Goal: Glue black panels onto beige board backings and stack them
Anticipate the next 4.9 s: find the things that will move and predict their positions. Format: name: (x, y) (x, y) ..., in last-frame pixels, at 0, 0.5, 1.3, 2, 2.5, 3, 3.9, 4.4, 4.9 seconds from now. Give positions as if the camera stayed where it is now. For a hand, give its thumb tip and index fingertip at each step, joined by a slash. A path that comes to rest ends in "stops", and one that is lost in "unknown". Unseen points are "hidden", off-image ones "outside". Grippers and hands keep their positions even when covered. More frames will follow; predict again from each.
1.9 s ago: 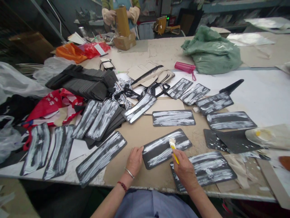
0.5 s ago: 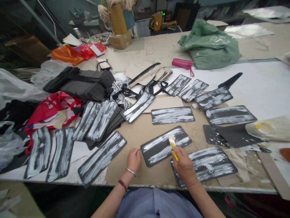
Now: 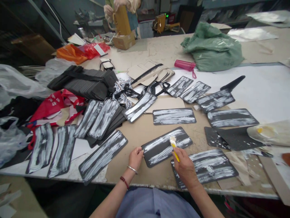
yellow-handled glue brush: (175, 151) (150, 175) (193, 136) (256, 198) outside outside outside (262, 147) (211, 147)
black rectangular panel: (166, 147) (166, 149) (166, 151) (163, 146) (214, 155) (264, 176) (266, 183) stops
left hand: (143, 151)/(144, 151) (142, 151)/(143, 154) (142, 152)/(144, 152) (139, 143)/(140, 140) (182, 141)/(176, 136) (238, 163)/(241, 164) (159, 163)/(157, 154) (151, 158)/(153, 152) (142, 159)/(144, 154)
right hand: (175, 155)/(173, 149) (152, 180)/(144, 174) (201, 136)/(197, 138) (273, 208)/(261, 199) outside unknown

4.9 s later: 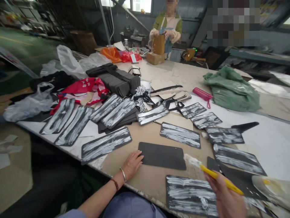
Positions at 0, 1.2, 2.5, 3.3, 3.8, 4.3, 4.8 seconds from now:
yellow-handled glue brush: (212, 173) (161, 163) (149, 167) (184, 168) (177, 153) (192, 165) (152, 150)
black rectangular panel: (162, 156) (162, 156) hidden (152, 157) (152, 157) (155, 157) (159, 158)
left hand: (140, 161)/(144, 158) (132, 154)/(138, 156) unknown
right hand: (205, 169)/(200, 168) (166, 163)/(165, 164) (151, 171)/(149, 164) (182, 169)/(182, 168) (185, 154)/(183, 155) (192, 164)/(191, 165) (156, 149)/(155, 149)

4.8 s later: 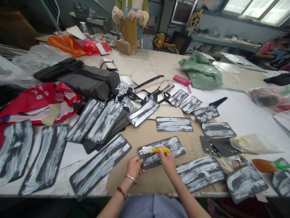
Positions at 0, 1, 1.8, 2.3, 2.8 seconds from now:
yellow-handled glue brush: (157, 150) (159, 153) (154, 169) (159, 169) (168, 161)
left hand: (144, 159)/(141, 163) (141, 158)/(143, 161) (142, 157)/(145, 157) unknown
right hand: (161, 148)/(159, 148) (162, 154)/(160, 152) (158, 175)/(153, 169) (167, 170)/(165, 167) (169, 163)/(167, 160)

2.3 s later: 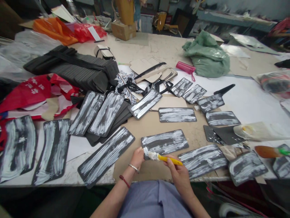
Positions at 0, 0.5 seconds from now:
yellow-handled glue brush: (164, 159) (173, 151)
right hand: (172, 160)/(169, 157) (174, 153)/(172, 151)

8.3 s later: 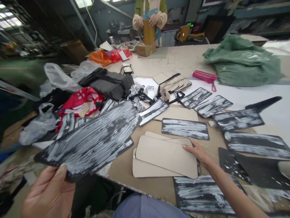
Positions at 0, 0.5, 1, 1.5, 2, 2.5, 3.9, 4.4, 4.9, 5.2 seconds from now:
black rectangular panel: (93, 140) (87, 141) (73, 146) (67, 143) (61, 141) (89, 148) hidden hidden (185, 160) (160, 157)
beige backing board: (166, 156) (155, 155) stops
left hand: (67, 163)/(63, 156) (60, 165)/(55, 162) (44, 167)/(47, 161) (41, 160)/(46, 157) (40, 155)/(43, 151) (67, 158)/(76, 149) (137, 130)/(141, 130) (159, 127)/(161, 127) (145, 132)/(147, 133) (134, 147)/(134, 148)
right hand: (184, 147)/(184, 143) (167, 156)/(165, 151) (139, 161)/(135, 159) (135, 157)/(136, 154) (133, 156)/(133, 156) (112, 166)/(111, 165) unknown

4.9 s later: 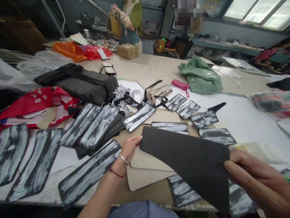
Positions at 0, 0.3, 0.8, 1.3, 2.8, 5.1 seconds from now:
black rectangular panel: (188, 160) (157, 162) (159, 156) (159, 155) (158, 156) outside
beige backing board: (149, 160) (149, 160) (149, 160) (149, 160) (160, 154) outside
left hand: (143, 139)/(143, 139) (129, 157)/(129, 158) (135, 152)/(132, 149) (135, 152)/(132, 149) (130, 151)/(131, 150) outside
right hand: (217, 161)/(222, 169) (185, 156)/(189, 162) (183, 153)/(184, 157) (182, 152)/(184, 158) (185, 155)/(183, 157) outside

